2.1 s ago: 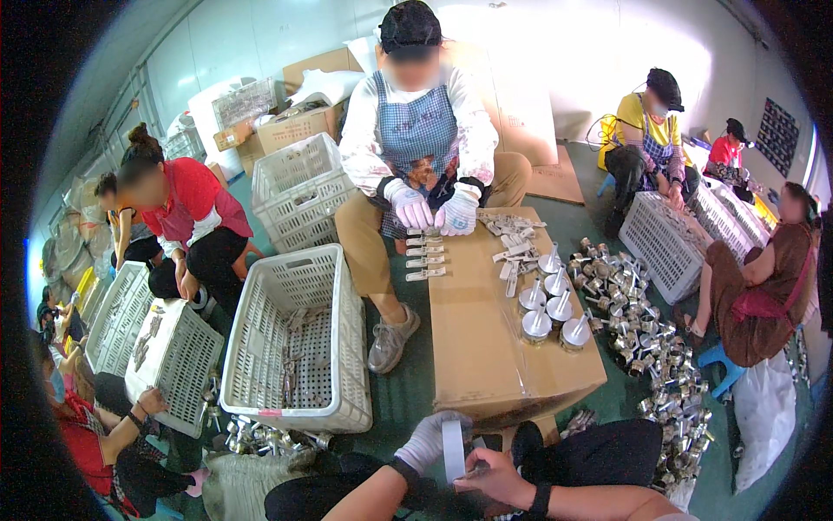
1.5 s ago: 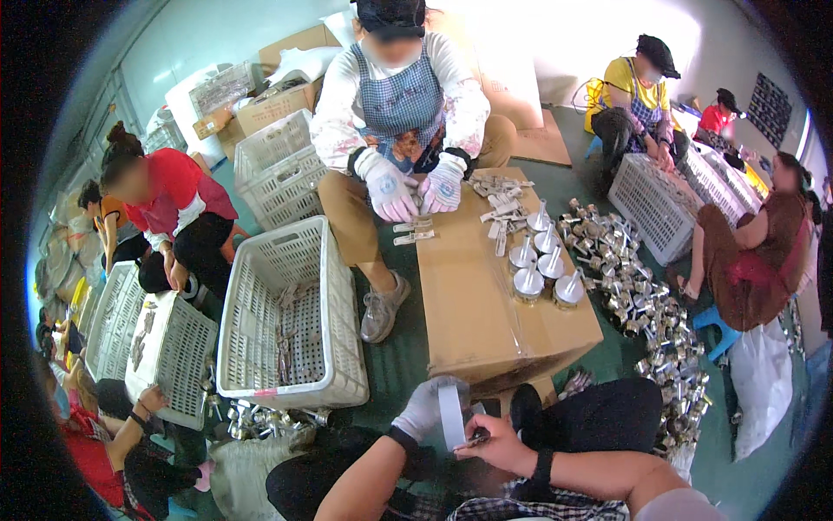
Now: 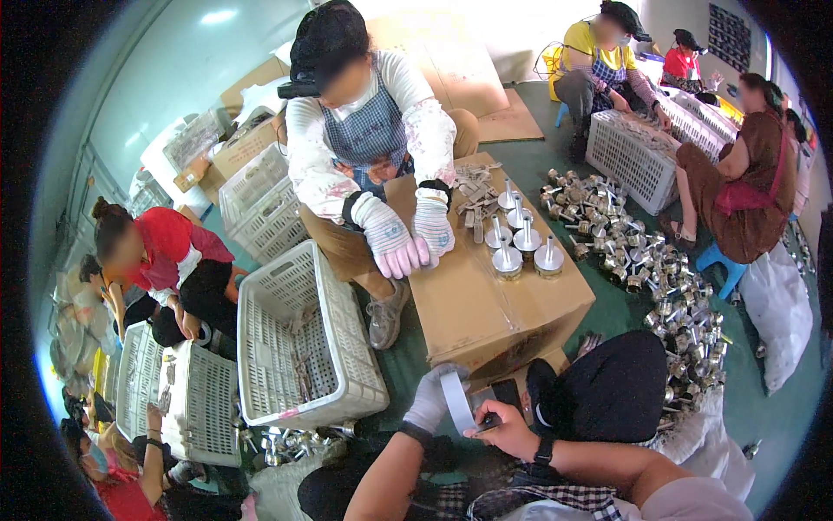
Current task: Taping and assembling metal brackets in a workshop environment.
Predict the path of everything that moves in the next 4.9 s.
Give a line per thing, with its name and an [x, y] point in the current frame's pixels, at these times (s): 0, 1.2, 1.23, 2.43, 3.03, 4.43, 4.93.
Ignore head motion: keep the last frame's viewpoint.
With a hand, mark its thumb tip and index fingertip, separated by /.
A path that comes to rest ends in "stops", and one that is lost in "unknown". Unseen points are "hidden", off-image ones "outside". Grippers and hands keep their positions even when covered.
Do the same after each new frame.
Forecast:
roll of clear tape: [457, 402] [465, 419] [465, 418] [465, 413] [464, 415] [501, 419] [501, 422]
metal bracket with holes: [485, 423] [499, 451] [499, 451] [494, 434] [492, 436] [493, 353] [485, 362]
left hand: [459, 388]/[458, 375] [455, 385]/[469, 385] [455, 385]/[469, 385] [468, 392]/[473, 386] [461, 386]/[472, 390] [497, 405]/[503, 392] [499, 407]/[503, 393]
right hand: [468, 439]/[481, 428] [483, 467]/[492, 453] [483, 467]/[491, 454] [476, 451]/[488, 436] [475, 453]/[484, 438] [475, 362]/[489, 358] [463, 364]/[477, 365]

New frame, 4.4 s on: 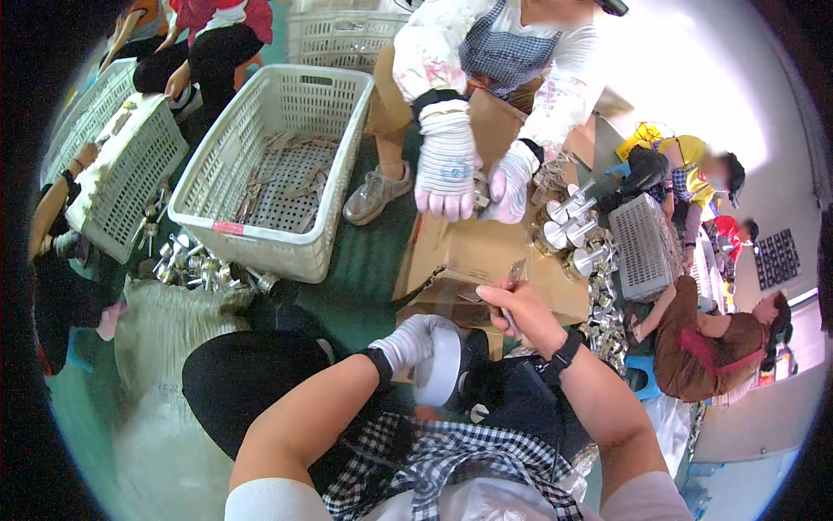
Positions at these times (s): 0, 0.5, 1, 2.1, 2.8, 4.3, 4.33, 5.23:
roll of clear tape: [440, 366] [438, 369] [425, 385] [468, 209] [479, 216] [470, 193] [471, 193] [466, 201]
metal bracket with holes: [508, 302] [499, 306] [467, 337] [418, 298] [413, 285] [523, 198] [522, 199] [506, 209]
left hand: [445, 351]/[458, 342] [445, 354]/[457, 343] [426, 370]/[437, 363] [468, 172]/[478, 177] [479, 174]/[489, 179] stops
right hand: [487, 299]/[498, 305] [478, 294]/[487, 304] [452, 334]/[465, 343] [415, 336]/[429, 295] [410, 322]/[415, 277] [494, 211]/[519, 198] [492, 210]/[516, 199] [487, 212]/[499, 209]

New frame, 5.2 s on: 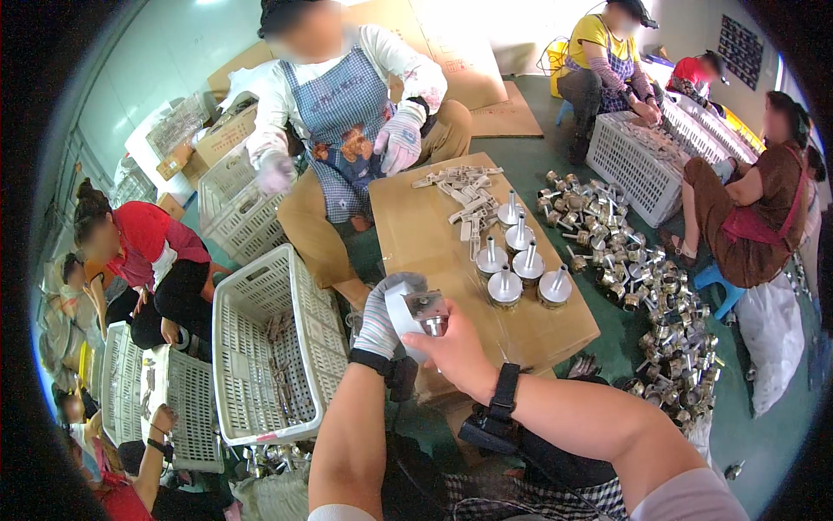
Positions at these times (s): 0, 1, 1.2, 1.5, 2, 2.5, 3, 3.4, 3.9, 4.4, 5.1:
roll of clear tape: [406, 319] [404, 319] [397, 346] [428, 430] [444, 430] [455, 432] [460, 427] [454, 431] [446, 429] [444, 430] [440, 434]
metal bracket with holes: [429, 317] [436, 335] [429, 360] [459, 450] [473, 450] [480, 448] [498, 423] [467, 416] [457, 451] [454, 454] [451, 456]
left hand: [399, 284]/[412, 283] [400, 286]/[415, 288] [417, 327]/[417, 314] [438, 407]/[434, 390] [449, 413]/[448, 394] [450, 397]/[459, 397] [450, 393]/[458, 394] [446, 399]/[457, 395] [443, 401]/[453, 401] [442, 403]/[454, 403] [437, 408]/[447, 406]
right hand: [408, 339]/[427, 316] [408, 356]/[423, 329] [410, 402]/[421, 368] [435, 478]/[451, 452] [454, 471]/[467, 455] [460, 467]/[474, 453] [479, 448]/[494, 421] [470, 446]/[466, 414] [470, 458]/[458, 451] [466, 459]/[453, 453] [462, 459]/[446, 453]

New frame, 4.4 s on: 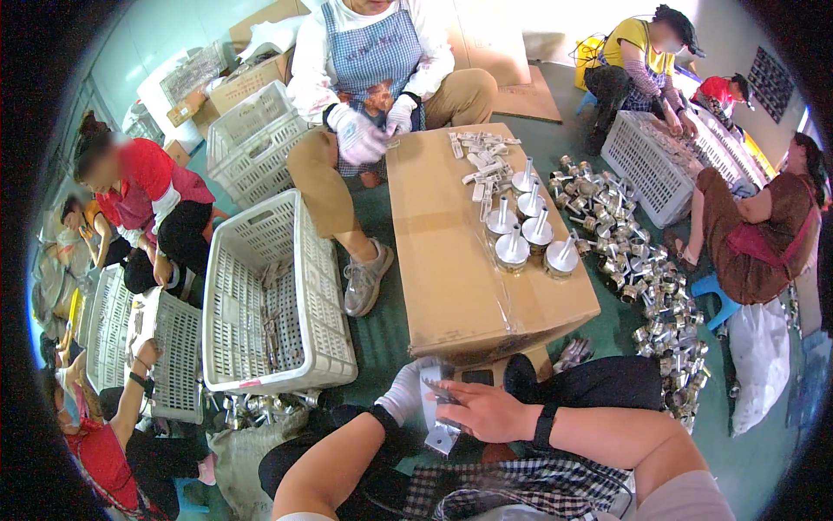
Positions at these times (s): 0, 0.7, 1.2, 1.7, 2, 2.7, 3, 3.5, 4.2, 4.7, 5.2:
left hand: [433, 364]/[446, 366] [427, 369]/[437, 368] [432, 393]/[437, 365] [425, 377]/[436, 376] [424, 374]/[436, 374] [428, 373]/[440, 372] [425, 374]/[438, 371] [427, 370]/[435, 372] [430, 383]/[437, 375] [448, 388]/[451, 375] [458, 392]/[461, 371]
right hand: [455, 422]/[443, 413] [451, 421]/[435, 413] [443, 426]/[431, 418] [449, 426]/[433, 417] [450, 425]/[435, 417] [451, 425]/[435, 416] [449, 426]/[434, 417] [451, 426]/[435, 417] [450, 426]/[435, 417] [461, 422]/[444, 417] [472, 421]/[450, 415]

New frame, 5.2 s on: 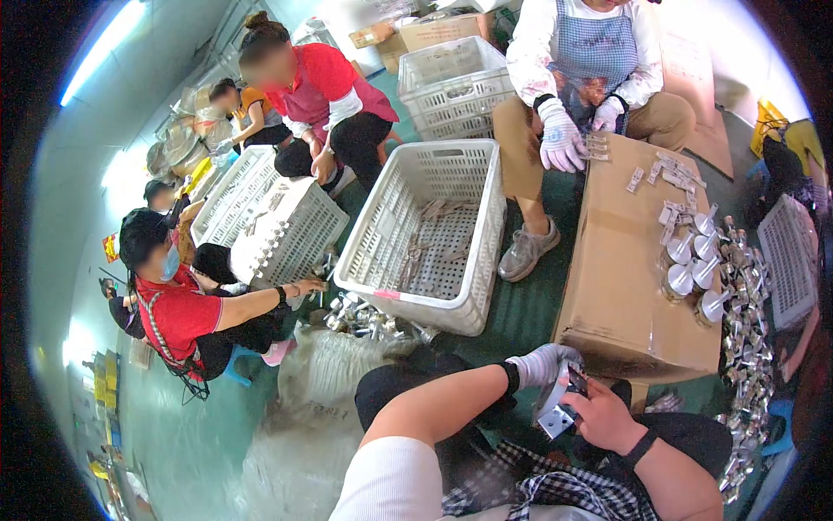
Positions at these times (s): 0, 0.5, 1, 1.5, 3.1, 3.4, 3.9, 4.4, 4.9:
left hand: [570, 388]/[582, 370] [571, 381]/[583, 373] [575, 387]/[582, 371] [562, 388]/[572, 369] [560, 372]/[563, 368] [552, 391]/[564, 369] stops

